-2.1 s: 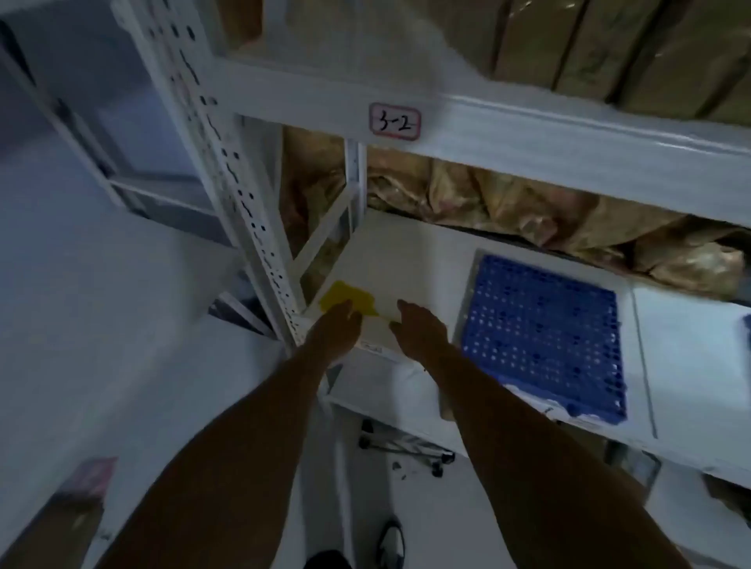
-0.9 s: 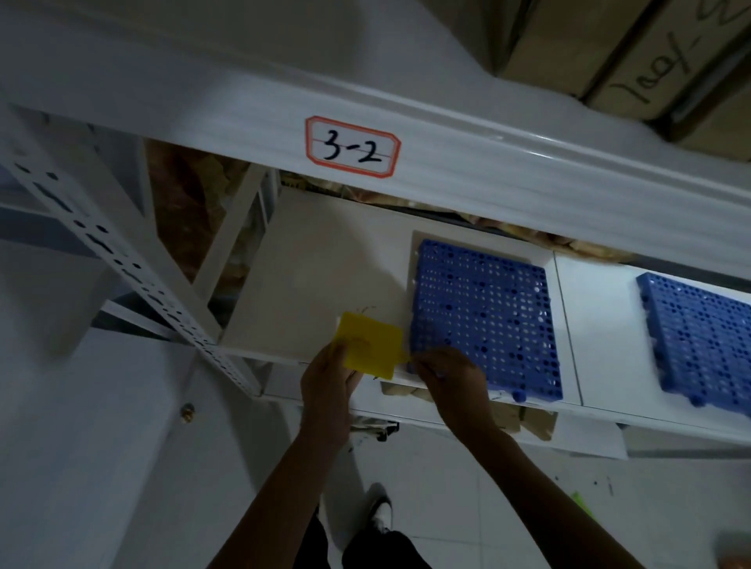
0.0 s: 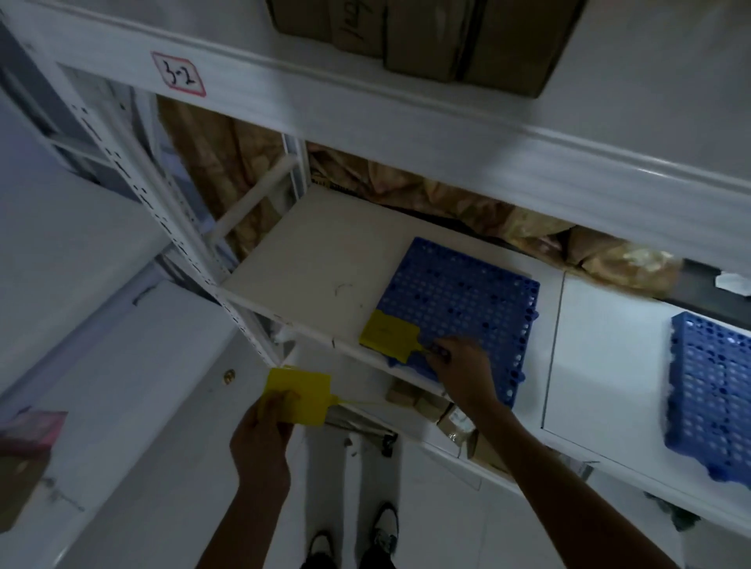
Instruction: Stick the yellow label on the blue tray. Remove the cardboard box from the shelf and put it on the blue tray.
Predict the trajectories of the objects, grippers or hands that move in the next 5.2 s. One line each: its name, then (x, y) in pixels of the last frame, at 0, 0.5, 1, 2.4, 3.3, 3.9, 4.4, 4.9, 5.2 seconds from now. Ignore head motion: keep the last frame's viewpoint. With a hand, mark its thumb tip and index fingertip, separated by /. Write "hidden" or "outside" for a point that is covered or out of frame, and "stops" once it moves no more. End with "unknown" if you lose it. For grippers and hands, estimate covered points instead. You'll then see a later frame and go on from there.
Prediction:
yellow label tag: (297, 397) (483, 487) (743, 485) hidden hidden hidden (746, 458) stops
left hand: (284, 401)/(282, 393) (458, 471)/(462, 472) (713, 481)/(700, 468) (64, 198)/(236, 232) unknown
right hand: (430, 353)/(432, 352) (536, 526)/(528, 512) outside (529, 253)/(450, 294) unknown

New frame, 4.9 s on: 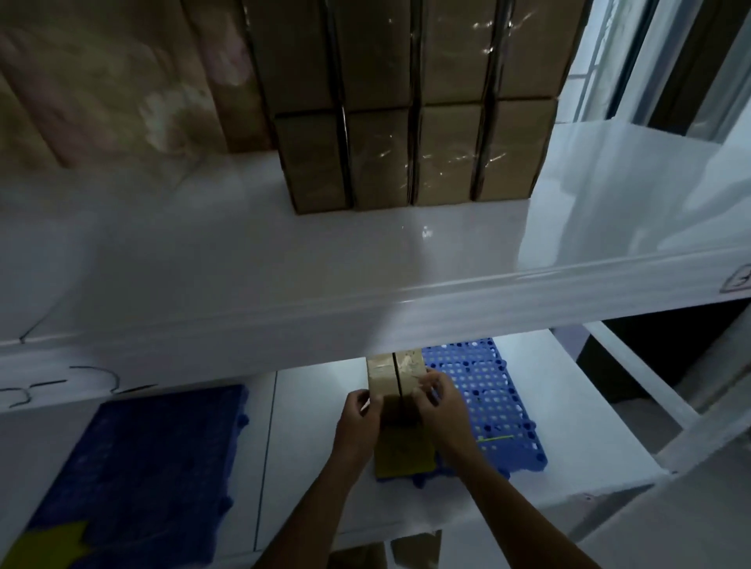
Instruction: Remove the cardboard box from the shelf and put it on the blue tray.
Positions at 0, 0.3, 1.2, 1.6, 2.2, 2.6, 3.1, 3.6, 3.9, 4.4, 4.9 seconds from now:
pair of small cardboard boxes: (397, 385) (394, 370) stops
pair of small cardboard boxes: outside outside outside outside outside outside outside hidden outside (504, 394) (456, 363)
left hand: (381, 392)/(375, 392) (338, 392)/(338, 387) unknown

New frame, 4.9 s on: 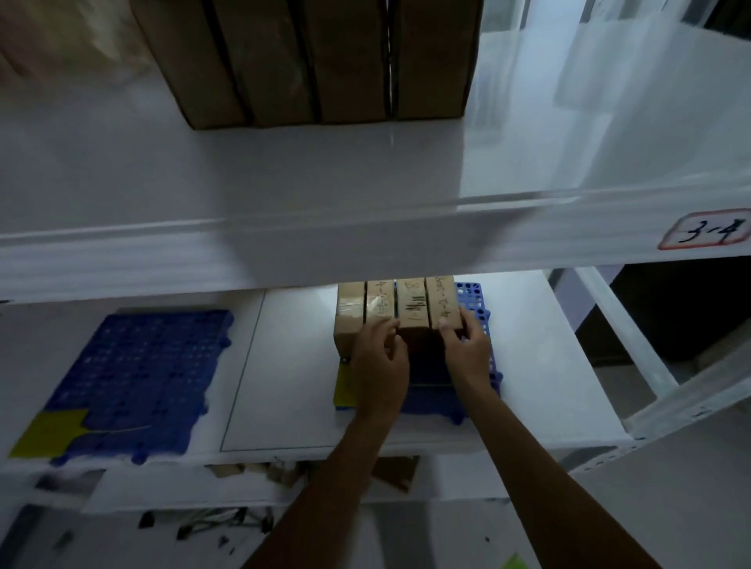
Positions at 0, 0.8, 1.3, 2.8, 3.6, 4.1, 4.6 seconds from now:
pair of small cardboard boxes: outside outside outside outside (358, 311) (355, 290) (355, 290)
left hand: (398, 337)/(395, 318) outside unknown
right hand: (443, 320)/(456, 307) outside unknown

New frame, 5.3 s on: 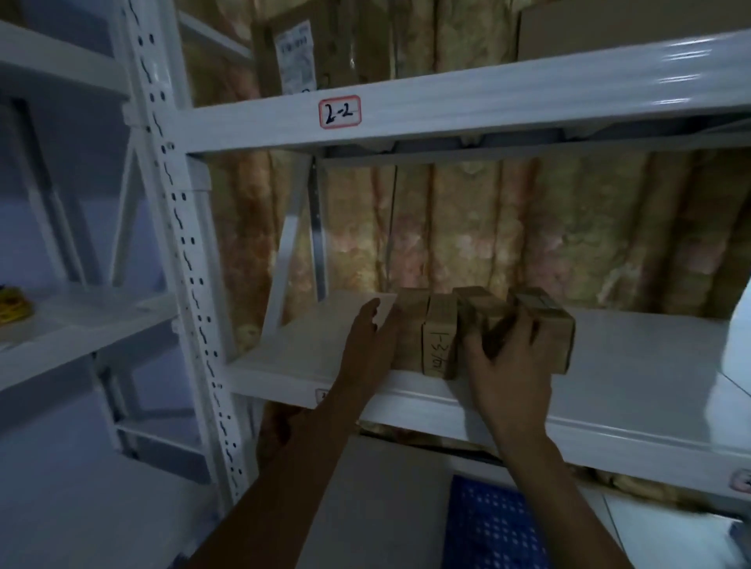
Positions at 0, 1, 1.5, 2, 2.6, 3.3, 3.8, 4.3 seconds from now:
pair of small cardboard boxes: (425, 332) (411, 330) (533, 425) outside outside outside outside outside
left hand: (398, 304)/(382, 295) (389, 312)/(400, 321) (497, 426)/(481, 380) outside outside outside outside outside/(674, 550)
right hand: (474, 327)/(520, 304) (433, 320)/(444, 320) (589, 450)/(584, 442) outside outside outside outside outside

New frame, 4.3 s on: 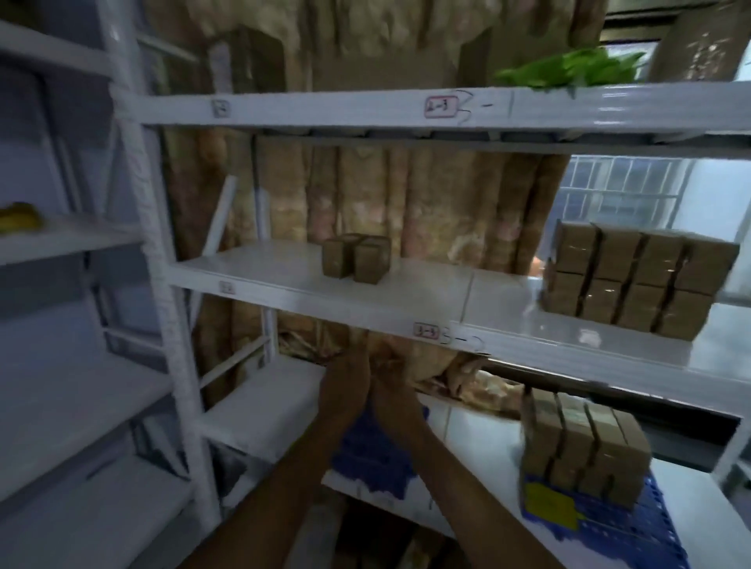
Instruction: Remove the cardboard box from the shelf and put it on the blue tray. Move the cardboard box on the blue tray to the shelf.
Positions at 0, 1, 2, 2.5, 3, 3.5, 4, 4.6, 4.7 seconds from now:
pair of small cardboard boxes: (357, 257) (344, 253) (552, 466) (570, 432) (568, 414) (560, 399) stops
pair of small cardboard boxes: (597, 250) (597, 250) (597, 250) (597, 250) (597, 250) (597, 250) (588, 245) (546, 238) (518, 237)
left hand: (359, 348)/(357, 350) (329, 243)/(329, 246) (525, 461)/(519, 449) (561, 392)/(546, 383) (549, 395)/(534, 383) (529, 324)/(546, 320) (578, 232)/(568, 213) (528, 235)/(529, 210) (497, 232)/(499, 208)
right hand: (374, 375)/(362, 382) (357, 242)/(364, 248) (575, 492)/(568, 475) (593, 398)/(592, 402) (618, 430)/(612, 433) (594, 318)/(612, 300) (615, 246)/(632, 238) (580, 234)/(589, 230) (541, 237)/(554, 227)

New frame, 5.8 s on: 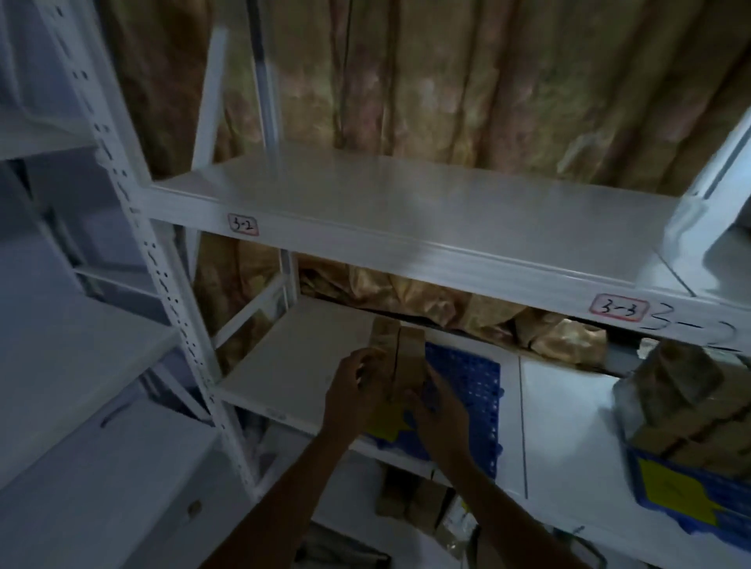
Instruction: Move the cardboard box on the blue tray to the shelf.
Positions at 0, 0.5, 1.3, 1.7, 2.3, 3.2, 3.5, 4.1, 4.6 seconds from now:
pair of small cardboard boxes: (395, 358) (416, 345) (418, 362) stops
pair of small cardboard boxes: hidden hidden outside outside outside outside (412, 384) (424, 336) (413, 344)
left hand: (382, 366)/(382, 352) (402, 345)/(399, 338) (735, 392)/(738, 367) outside outside outside (396, 444)/(388, 391) (412, 339)/(409, 326) (410, 319)/(397, 304)
right hand: (406, 390)/(424, 361) (422, 373)/(439, 354) (657, 454)/(654, 413) outside outside outside (476, 449)/(492, 379) (438, 357)/(451, 341) (431, 343)/(446, 320)

